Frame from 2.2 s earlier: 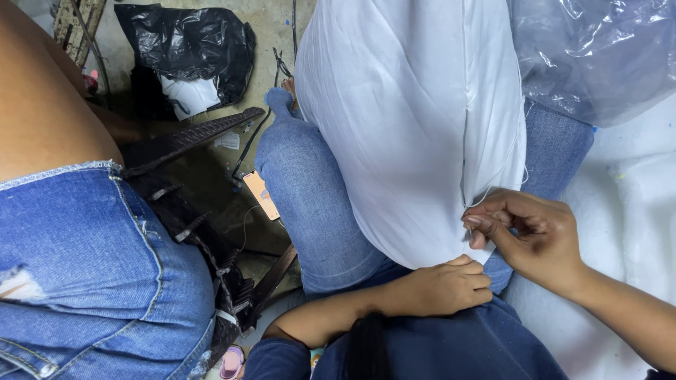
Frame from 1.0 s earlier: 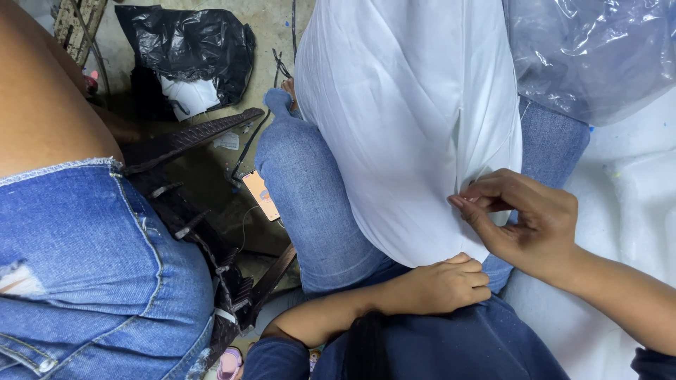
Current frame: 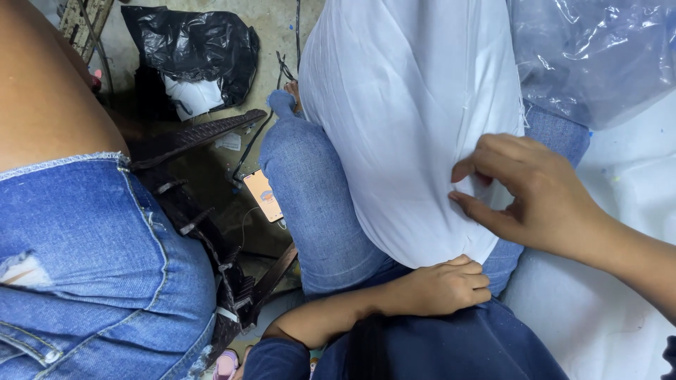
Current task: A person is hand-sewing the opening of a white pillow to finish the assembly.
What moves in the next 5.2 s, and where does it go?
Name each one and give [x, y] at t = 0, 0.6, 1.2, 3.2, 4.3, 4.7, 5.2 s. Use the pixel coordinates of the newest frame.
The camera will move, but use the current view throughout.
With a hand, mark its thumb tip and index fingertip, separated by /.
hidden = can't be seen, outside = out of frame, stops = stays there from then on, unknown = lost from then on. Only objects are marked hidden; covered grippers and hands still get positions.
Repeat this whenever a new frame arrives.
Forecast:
sewing needle with white thread: [459, 192] [462, 180] [469, 191] hidden hidden [468, 212] [471, 208]
right hand: [456, 193]/[459, 181] [455, 192]/[468, 172] [471, 214]/[469, 179] unknown

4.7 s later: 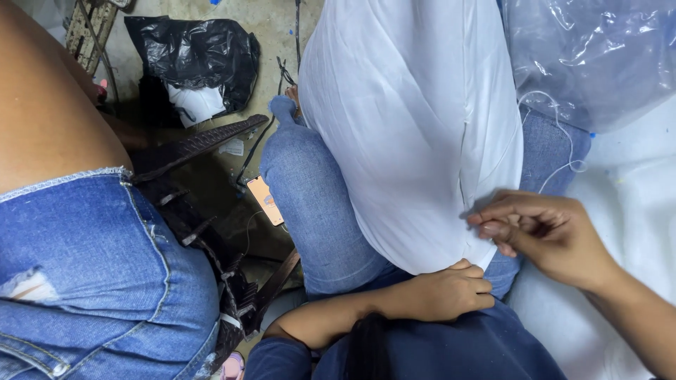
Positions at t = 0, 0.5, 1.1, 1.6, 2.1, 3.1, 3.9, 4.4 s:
right hand: [486, 231]/[472, 221] [481, 233]/[472, 221] [481, 229]/[470, 219] [479, 230]/[469, 217] [475, 235]/[468, 231] [473, 226]/[469, 231] [460, 218]/[477, 214] [468, 232]/[468, 234]

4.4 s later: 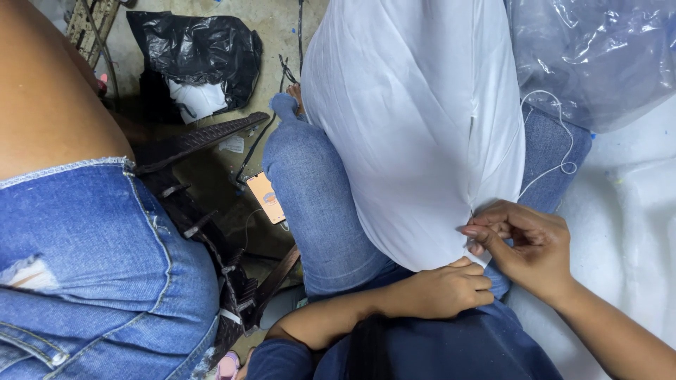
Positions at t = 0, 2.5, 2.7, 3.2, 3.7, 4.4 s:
left hand: [479, 297]/[477, 303] [461, 290]/[472, 304] [469, 293]/[472, 303] stops
right hand: [471, 227]/[470, 229] [543, 206]/[527, 206] [476, 231]/[468, 224] [472, 239]/[468, 230] stops

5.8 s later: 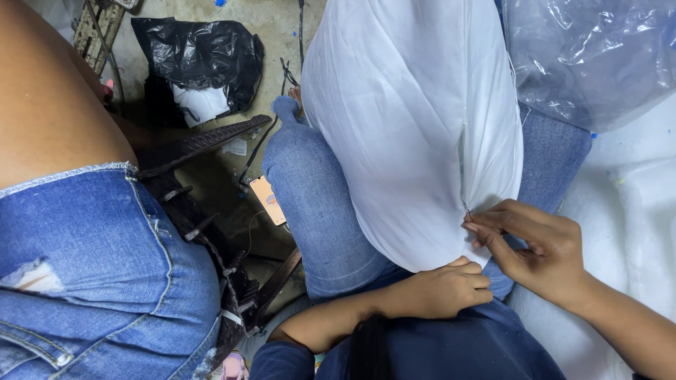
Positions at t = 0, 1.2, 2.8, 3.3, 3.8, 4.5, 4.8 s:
sewing needle with white thread: [468, 212] [466, 207] hidden hidden hidden hidden [490, 197]
left hand: [476, 296]/[474, 302] [475, 296]/[473, 303] [460, 293]/[475, 306] [460, 293]/[477, 304] [469, 298]/[474, 306] [473, 298]/[477, 307] [475, 298]/[476, 305]
right hand: [479, 227]/[472, 222] [490, 208]/[473, 212] unknown

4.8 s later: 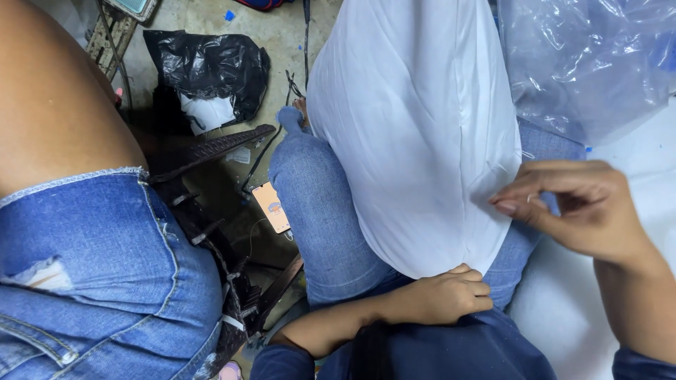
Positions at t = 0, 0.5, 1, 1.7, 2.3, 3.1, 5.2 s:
sewing needle with white thread: [489, 199] [469, 203] [473, 203] [463, 198] [468, 210] [469, 215] hidden
right hand: [507, 207]/[500, 200] [483, 212]/[478, 208] [485, 209]/[482, 206] [474, 209]/[471, 205] [472, 220]/[470, 222] [471, 223]/[469, 226] unknown

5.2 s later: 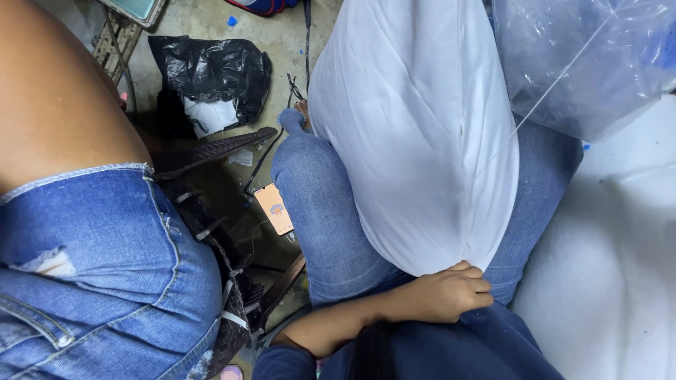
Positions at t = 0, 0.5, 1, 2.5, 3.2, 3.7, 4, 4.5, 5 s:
sewing needle with white thread: hidden hidden hidden [459, 211] [459, 201] stops
left hand: [462, 296]/[474, 308] [464, 297]/[477, 309] [465, 298]/[476, 309] [474, 303]/[476, 309] stops

